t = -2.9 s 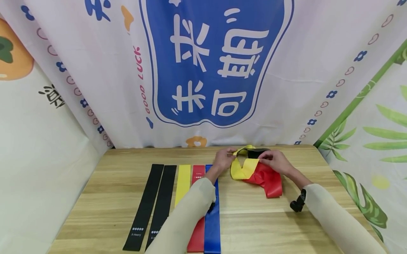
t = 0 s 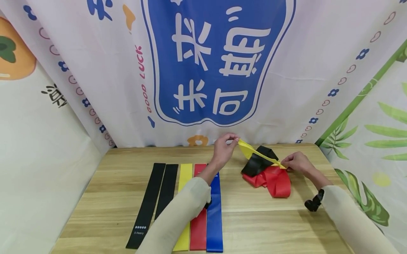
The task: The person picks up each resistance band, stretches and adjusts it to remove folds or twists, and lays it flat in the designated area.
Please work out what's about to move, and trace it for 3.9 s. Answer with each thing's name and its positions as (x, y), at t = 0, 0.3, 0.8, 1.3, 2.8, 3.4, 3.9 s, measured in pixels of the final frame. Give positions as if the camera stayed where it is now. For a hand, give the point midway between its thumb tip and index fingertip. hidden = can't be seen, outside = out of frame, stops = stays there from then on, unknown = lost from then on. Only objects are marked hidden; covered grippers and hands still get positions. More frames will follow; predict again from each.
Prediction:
yellow resistance band: (258, 154) (258, 154) (261, 155) (259, 151) (255, 150) (255, 149) (262, 141)
black resistance band: (259, 161) (260, 161) (263, 156) (269, 150) (270, 145) (272, 141) (258, 158)
left hand: (233, 139) (231, 139) (227, 140) (223, 144) (224, 140) stops
right hand: (276, 164) (276, 161) (279, 152) (285, 145) (289, 143) stops

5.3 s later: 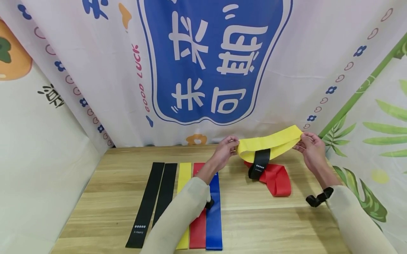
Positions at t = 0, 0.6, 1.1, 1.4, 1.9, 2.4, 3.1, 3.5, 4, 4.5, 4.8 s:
yellow resistance band: (270, 143) (267, 152) (266, 156) (265, 159) (266, 158) (269, 157) (269, 157) (267, 156) (263, 161) (258, 171) (256, 170)
black resistance band: (259, 164) (258, 172) stops
left hand: (234, 142) (240, 154) (238, 163) (237, 165) (244, 161) (251, 160) (251, 163) (248, 161) (242, 160) (238, 163) (236, 168)
right hand: (294, 134) (291, 135) (289, 139) (287, 141) (285, 142) (284, 142) (285, 143) (283, 148) (275, 156) (269, 164) (268, 165)

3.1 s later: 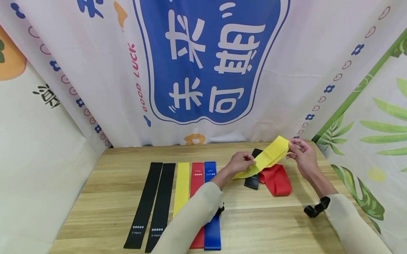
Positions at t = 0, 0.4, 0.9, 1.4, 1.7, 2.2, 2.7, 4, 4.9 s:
yellow resistance band: (267, 157) (266, 155) (261, 160) (256, 170) (254, 169) (249, 172) (245, 170) (246, 159) (245, 150)
black resistance band: (252, 177) (252, 177) (252, 177) (252, 177) (252, 177) (252, 177) (252, 177) (272, 166) (268, 160)
left hand: (249, 162) (246, 161) (240, 160) (236, 163) (235, 168) (229, 172) (222, 171) (206, 153) (205, 146)
right hand: (283, 143) (282, 147) (274, 155) (267, 163) (267, 164) (265, 164) (262, 166) (275, 148) (275, 145)

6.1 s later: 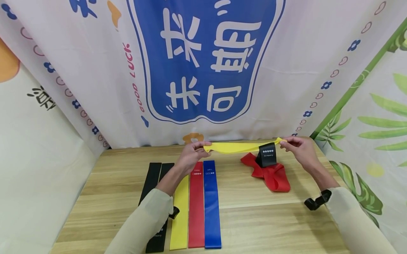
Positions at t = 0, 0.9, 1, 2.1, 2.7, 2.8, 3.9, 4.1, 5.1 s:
yellow resistance band: (242, 147) (244, 147) (243, 144) (244, 145) (243, 141) (243, 140) (245, 137) (245, 141) (247, 151)
black resistance band: (267, 155) (268, 154) (269, 154) (267, 158) (267, 149) (268, 145) (270, 144) (267, 149) (261, 157)
left hand: (206, 148) (205, 147) (204, 145) (205, 144) (204, 139) (203, 138) (203, 136) (204, 135) (222, 134)
right hand: (275, 142) (276, 141) (276, 140) (274, 141) (276, 138) (276, 137) (282, 137) (279, 141) (267, 156)

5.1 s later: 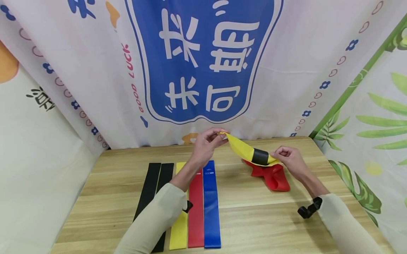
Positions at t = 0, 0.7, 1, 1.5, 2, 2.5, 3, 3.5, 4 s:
yellow resistance band: (246, 150) (247, 150) (247, 146) (246, 144) (248, 142) (246, 141) (245, 140) (246, 139) (248, 134)
black resistance band: (260, 157) (261, 154) (265, 149) (262, 157) (264, 154) (262, 148) (260, 148) (261, 154) (262, 156)
left hand: (221, 134) (226, 137) (220, 133) (215, 128) (218, 128) (220, 128) (220, 125) (220, 123) (222, 118)
right hand: (266, 155) (263, 150) (265, 147) (262, 150) (264, 148) (264, 148) (261, 151) (261, 151) (262, 145)

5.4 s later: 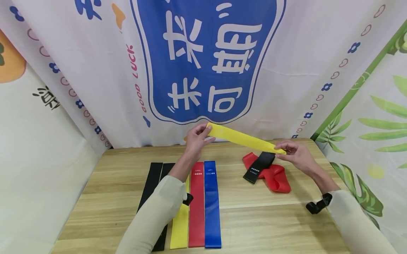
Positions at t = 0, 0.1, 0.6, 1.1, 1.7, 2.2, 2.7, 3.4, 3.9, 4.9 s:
yellow resistance band: (245, 140) (244, 141) (244, 153) (240, 168) (234, 181) (232, 189) (230, 196) (227, 200) stops
left hand: (206, 126) (206, 127) (207, 131) (209, 137) (213, 144) (216, 150) (217, 156) (216, 161) (217, 162) (239, 173)
right hand: (269, 152) (269, 153) (268, 164) (260, 185) (246, 204) (237, 218) (231, 225) (228, 230) (228, 231) (253, 186)

